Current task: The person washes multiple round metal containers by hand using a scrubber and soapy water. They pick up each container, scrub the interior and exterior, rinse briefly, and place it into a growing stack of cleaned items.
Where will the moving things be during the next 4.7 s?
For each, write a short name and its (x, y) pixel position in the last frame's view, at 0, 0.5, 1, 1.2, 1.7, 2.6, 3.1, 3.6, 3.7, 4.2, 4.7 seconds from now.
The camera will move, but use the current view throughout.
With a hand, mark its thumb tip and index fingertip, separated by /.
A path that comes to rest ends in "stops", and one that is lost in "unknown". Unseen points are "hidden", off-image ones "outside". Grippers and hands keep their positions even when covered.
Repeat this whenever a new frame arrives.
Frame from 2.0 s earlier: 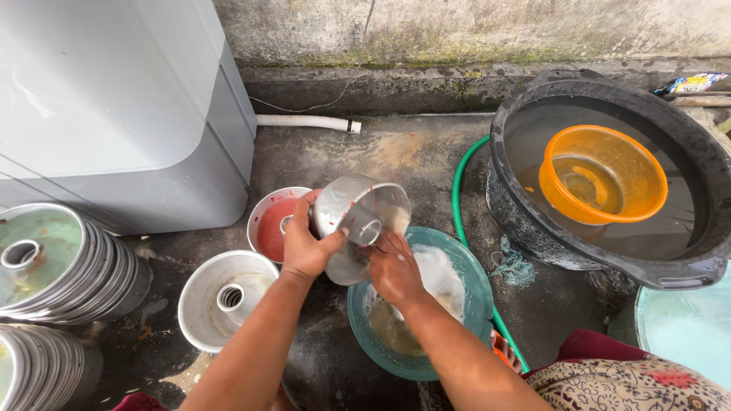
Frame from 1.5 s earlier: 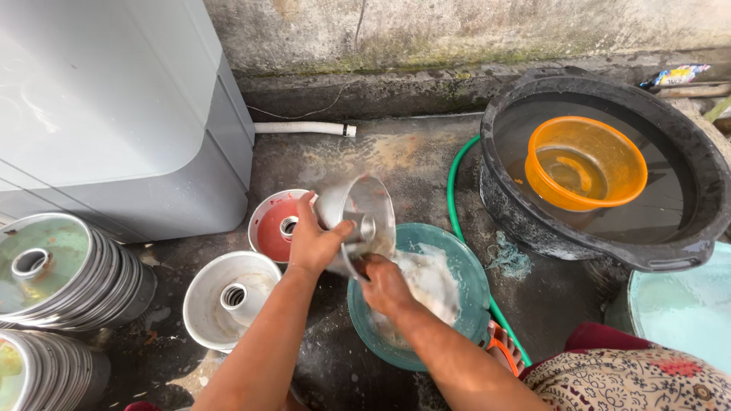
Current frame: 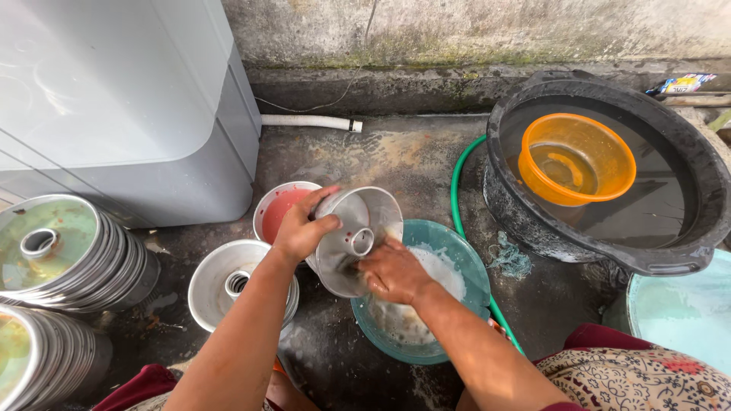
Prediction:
aluminium ring cake pan: (358, 240) (354, 244) (337, 227) (366, 238) (374, 246) (360, 258) (373, 228) (373, 235) (367, 224) (358, 249) (365, 233)
grey-green mesh scrubber: (358, 269) (389, 269) (379, 287) (373, 220) hidden hidden (370, 238) (384, 202) (390, 227) (376, 221) hidden
left hand: (336, 227)/(339, 194) (346, 227)/(331, 201) (334, 202)/(308, 189) (362, 209)/(346, 197) (375, 234)/(352, 200) (376, 241)/(352, 206) (360, 222)/(345, 188) (352, 221)/(349, 189) (341, 213)/(333, 185) (331, 216)/(337, 204) (313, 191)/(333, 199)
right hand: (365, 282)/(355, 262) (391, 267)/(383, 254) (389, 261)/(382, 261) (362, 238)/(357, 220) (364, 229)/(370, 219) (364, 253)/(364, 238) (384, 225)/(362, 231) (383, 240)/(379, 206) (362, 247)/(356, 227) (381, 262)/(371, 235) (383, 231)/(366, 225)

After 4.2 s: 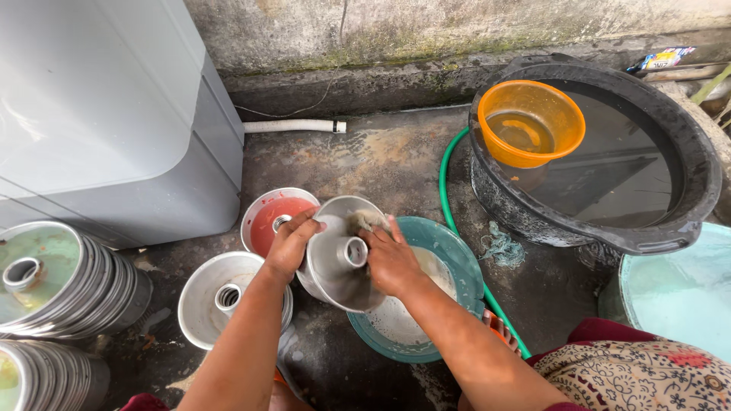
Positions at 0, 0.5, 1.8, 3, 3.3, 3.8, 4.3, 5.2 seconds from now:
aluminium ring cake pan: (347, 252) (351, 235) (341, 228) (366, 231) (366, 230) (368, 232) (344, 225) (318, 191)
grey-green mesh scrubber: (363, 223) hidden (376, 230) (395, 217) (392, 214) (392, 217) (371, 219) (379, 312)
left hand: (317, 222)/(322, 209) (296, 199)/(318, 205) (293, 200)/(314, 220) (324, 200)/(343, 221) (319, 202)/(341, 218) (325, 207)/(344, 225) (294, 196)/(313, 213) (312, 195)/(314, 198)
right hand: (371, 263)/(360, 237) (369, 233)/(352, 228) (389, 220)/(382, 214) (377, 224)/(408, 199) (382, 220)/(409, 195) (386, 229)/(409, 199) (371, 228)/(366, 213) (374, 293)/(362, 291)

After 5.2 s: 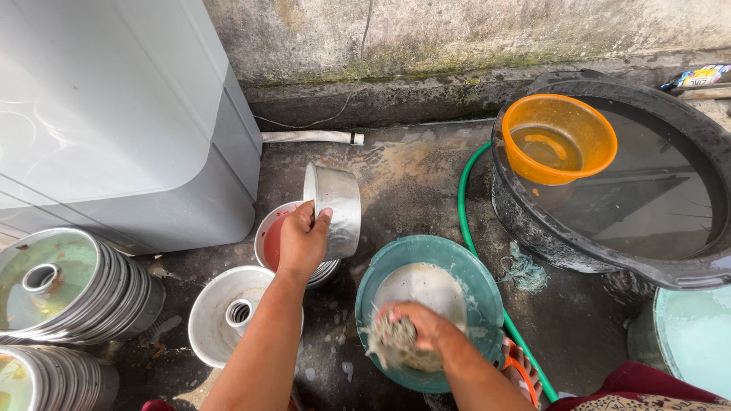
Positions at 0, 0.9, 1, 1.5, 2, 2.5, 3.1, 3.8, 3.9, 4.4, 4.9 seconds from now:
aluminium ring cake pan: (333, 211) (392, 214) (385, 203) (364, 221) (412, 212) (371, 209) (375, 199) stops
aluminium ring cake pan with red residue: (280, 236) (280, 236) (280, 236) (280, 236) (280, 236) (280, 236) (303, 240) (307, 240) (307, 240) (304, 240) (310, 244)
grey-green mesh scrubber: (392, 336) (468, 220) (439, 237) (440, 282) (440, 315) (434, 337) (418, 336) (408, 331) (409, 331) (406, 331) (401, 332)
left hand: (327, 213)/(329, 215) (333, 199)/(348, 195) (361, 209)/(364, 200) (354, 205)/(371, 217) (418, 247)/(420, 241) (384, 237)/(384, 220) (264, 239)/(255, 239) (273, 244)/(262, 241) (271, 242)/(261, 239) (267, 239)/(260, 236) (273, 238)/(265, 231)
right hand: (387, 316)/(374, 312) (462, 223)/(447, 205) (443, 227)/(448, 208) (393, 227)/(384, 207) (436, 292)/(430, 297) (425, 314)/(421, 324) (431, 318)/(433, 322) (421, 319)/(423, 321) (423, 319)/(424, 321) (421, 318)/(421, 321) (408, 287)/(408, 284)

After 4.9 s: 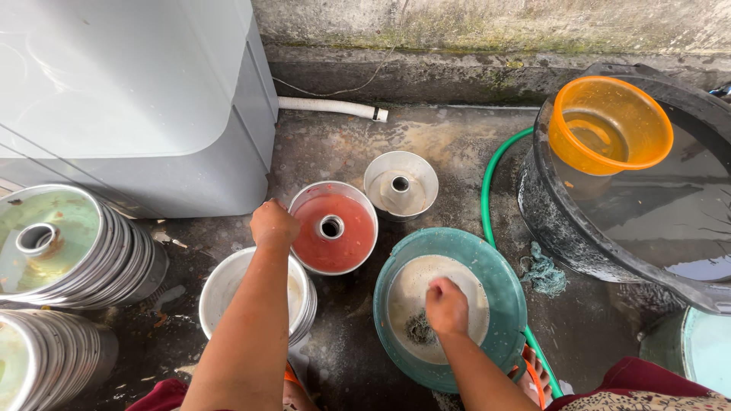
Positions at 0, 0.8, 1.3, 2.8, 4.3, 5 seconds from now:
aluminium ring cake pan with red residue: (331, 227) (323, 224) (325, 225) (352, 204) (419, 209) (395, 221)
grey-green mesh scrubber: (419, 328) hidden hidden hidden hidden (359, 261)
left hand: (290, 216)/(282, 208) (279, 222)/(275, 208) (283, 227)/(279, 216) (369, 218)/(332, 153) (400, 207)/(379, 142) (391, 208)/(346, 162)
right hand: (430, 282)/(430, 279) (359, 240)/(371, 234) (365, 222)/(369, 210) (322, 253)/(311, 240) (371, 231)/(364, 204) (369, 269)/(363, 253)

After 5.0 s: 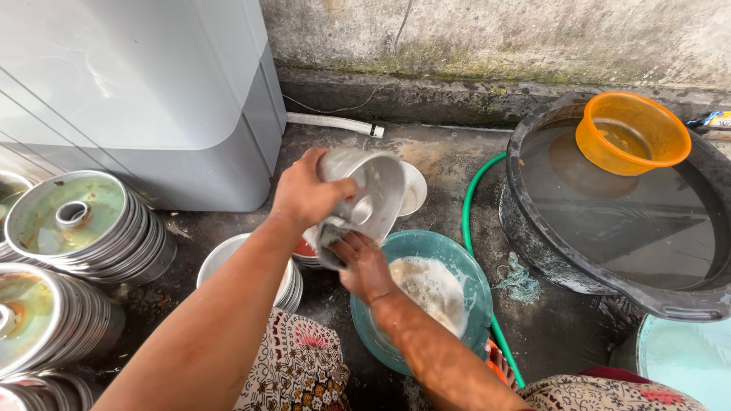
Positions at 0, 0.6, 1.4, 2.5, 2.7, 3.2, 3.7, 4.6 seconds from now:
aluminium ring cake pan with red residue: (360, 205) (363, 171) (315, 213) (365, 240) (385, 208) (360, 255) (354, 231) (324, 212)
grey-green mesh scrubber: (332, 242) hidden hidden hidden (359, 242) (373, 216) (386, 267) (405, 342)
left hand: (356, 194)/(326, 158) (359, 192)/(319, 144) (318, 196)/(284, 170) (368, 232)/(345, 185) (367, 218)/(356, 166) (361, 220)/(343, 197) (348, 202)/(307, 185) (315, 189)/(304, 200)
right hand: (341, 250)/(336, 235) (339, 237)/(342, 226) (408, 282)/(397, 266) (363, 217)/(355, 212) (377, 208)/(357, 220) (369, 228)/(359, 210) (339, 238)/(321, 230) (389, 317)/(389, 323)

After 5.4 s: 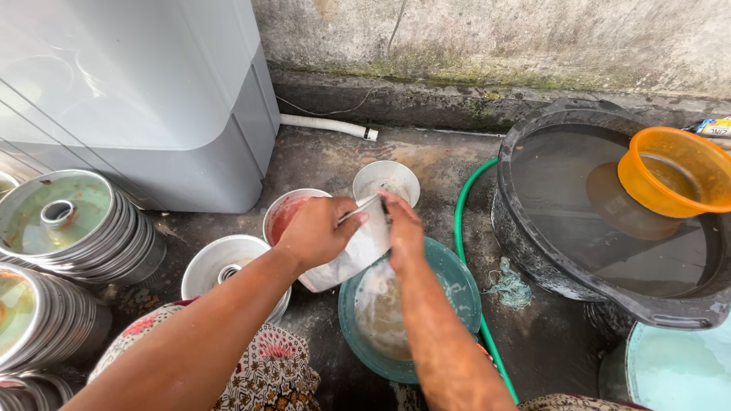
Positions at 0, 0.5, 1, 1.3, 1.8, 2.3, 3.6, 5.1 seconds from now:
aluminium ring cake pan with red residue: (348, 243) (335, 201) (348, 232) (333, 215) (335, 251) (327, 207) (388, 183) (388, 183)
grey-green mesh scrubber: (389, 263) (386, 190) (385, 194) (385, 195) (384, 198) hidden (407, 263) hidden
left hand: (353, 207)/(348, 209) (360, 211)/(357, 211) (352, 213)/(353, 231) (328, 183)/(337, 208) (360, 221)/(349, 235) (371, 230)/(355, 234) (263, 222)/(264, 225) (275, 230)/(275, 227)
right hand: (387, 202)/(376, 191) (383, 193)/(381, 170) (371, 218)/(358, 215) (360, 211)/(347, 200) (380, 210)/(372, 202) (396, 205)/(361, 213) (400, 249)/(399, 257) (353, 230)/(360, 225)

